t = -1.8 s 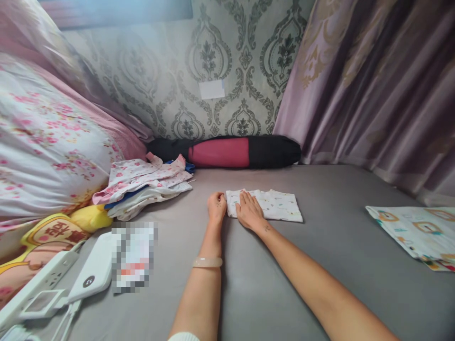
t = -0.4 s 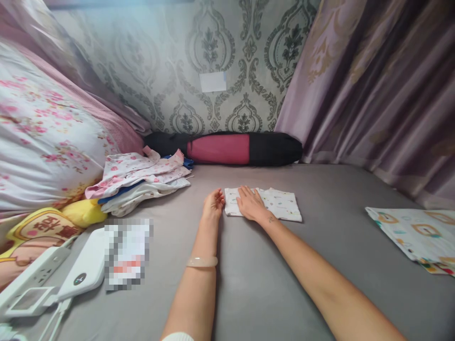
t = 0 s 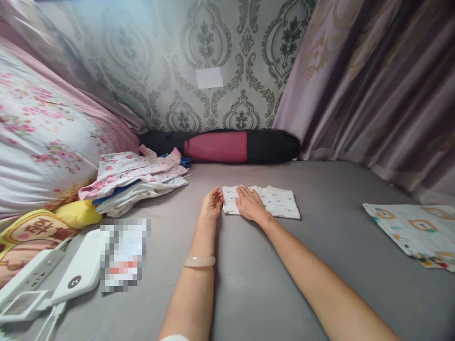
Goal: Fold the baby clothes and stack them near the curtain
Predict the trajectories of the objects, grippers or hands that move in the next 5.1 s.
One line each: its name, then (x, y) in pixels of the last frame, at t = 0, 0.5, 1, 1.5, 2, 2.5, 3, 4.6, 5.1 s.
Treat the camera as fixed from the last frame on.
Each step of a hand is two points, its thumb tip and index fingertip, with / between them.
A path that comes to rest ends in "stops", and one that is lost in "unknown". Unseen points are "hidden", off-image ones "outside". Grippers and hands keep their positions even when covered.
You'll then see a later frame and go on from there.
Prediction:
right hand: (237, 198)/(238, 188) (254, 198)/(253, 189) (257, 200)/(256, 191) (267, 200)/(266, 192) (269, 199)/(268, 191) (273, 199)/(274, 191) (281, 196)/(283, 188) (284, 192)/(280, 190) (285, 190)/(280, 188)

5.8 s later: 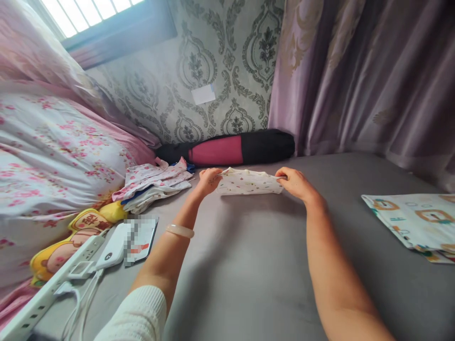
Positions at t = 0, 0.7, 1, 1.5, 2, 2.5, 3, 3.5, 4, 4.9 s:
white baby shirt with small print: (251, 182) (249, 209) stops
left hand: (221, 178)/(225, 175) (217, 216)/(226, 214) (215, 220)/(227, 219) (220, 219)/(228, 219) (249, 222)/(246, 204) (247, 215)/(245, 202) (245, 210)/(247, 200) (245, 206)/(246, 199) (240, 205)/(243, 198) (237, 207)/(236, 200)
right hand: (279, 179)/(275, 178) (283, 211)/(271, 207) (285, 216)/(269, 213) (277, 219)/(269, 224) (251, 210)/(250, 199) (252, 207)/(250, 198) (248, 210)/(246, 199) (251, 207)/(249, 198) (247, 207)/(244, 196) (253, 208)/(254, 198)

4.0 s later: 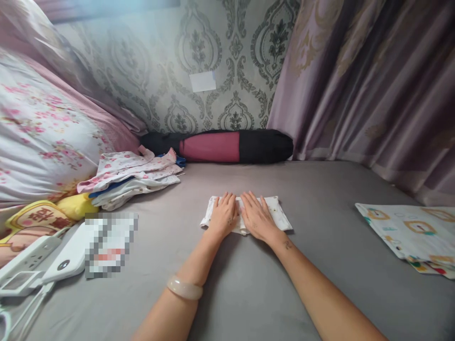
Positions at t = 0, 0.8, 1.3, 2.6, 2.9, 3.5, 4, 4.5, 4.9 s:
left hand: (236, 207)/(239, 199) (233, 209)/(231, 200) (231, 206)/(229, 198) (224, 207)/(220, 199) (220, 206)/(217, 197) (226, 205)/(223, 196) (230, 207)/(229, 201) (198, 191)/(205, 193) (192, 197)/(194, 196)
right hand: (244, 209)/(241, 197) (250, 210)/(251, 199) (252, 209)/(253, 198) (265, 209)/(269, 199) (270, 209)/(275, 198) (266, 207)/(269, 195) (261, 208)/(264, 198) (251, 211)/(254, 199) (234, 208)/(238, 196)

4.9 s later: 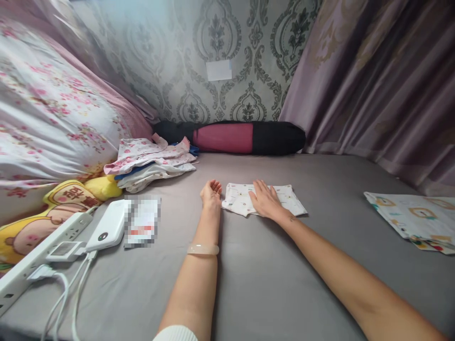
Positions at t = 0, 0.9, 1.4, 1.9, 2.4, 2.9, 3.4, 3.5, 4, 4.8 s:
left hand: (212, 182)/(214, 181) (212, 183)/(212, 181) (212, 183)/(213, 181) (212, 183)/(212, 182) (214, 183)/(214, 181) (216, 183)/(217, 181) (215, 183)/(218, 182) (215, 183)/(218, 182) (217, 183)/(220, 183) (232, 189)/(227, 197)
right hand: (253, 193)/(255, 183) (233, 195)/(236, 185) (231, 193)/(234, 184) (227, 194)/(229, 185) (246, 194)/(245, 185) (257, 194)/(257, 185) (264, 198)/(265, 188) (266, 197)/(267, 188) (273, 197)/(278, 188) (293, 193)/(294, 202)

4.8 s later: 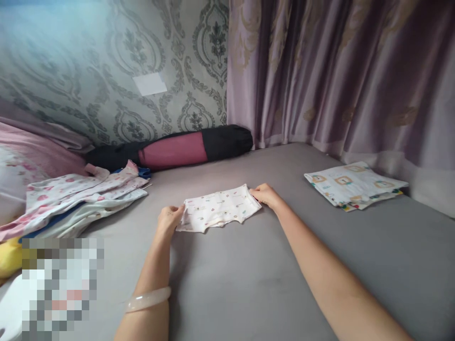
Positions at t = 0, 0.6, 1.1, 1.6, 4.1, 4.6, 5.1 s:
white baby shirt with small print: (218, 208) (226, 205) (300, 181) (356, 172) (310, 176) stops
left hand: (186, 206)/(183, 215) (200, 197)/(192, 203) (271, 176)/(264, 181) (323, 166)/(318, 174) (234, 217)/(228, 223) (194, 223)/(195, 228) (186, 224)/(190, 226)
right hand: (248, 191)/(252, 199) (256, 193)/(257, 191) (326, 167)/(325, 170) (378, 153)/(379, 154) unknown

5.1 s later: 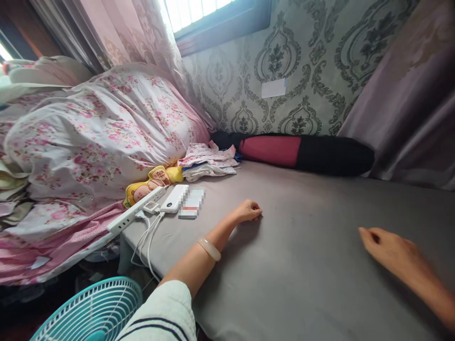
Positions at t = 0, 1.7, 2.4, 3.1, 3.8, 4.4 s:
pink-collared patterned baby shirt: (206, 154) (211, 153) (238, 149) (306, 182) (365, 202) (400, 202)
left hand: (261, 212)/(262, 215) (192, 151)/(189, 151) (234, 132)/(231, 136) (332, 158)/(323, 161) (388, 241)/(374, 247) (394, 217)/(380, 218)
right hand: (347, 224)/(358, 246) (280, 217)/(283, 227) (281, 217)/(282, 226) (335, 189)/(335, 179) (432, 177)/(425, 183) outside/(453, 173)

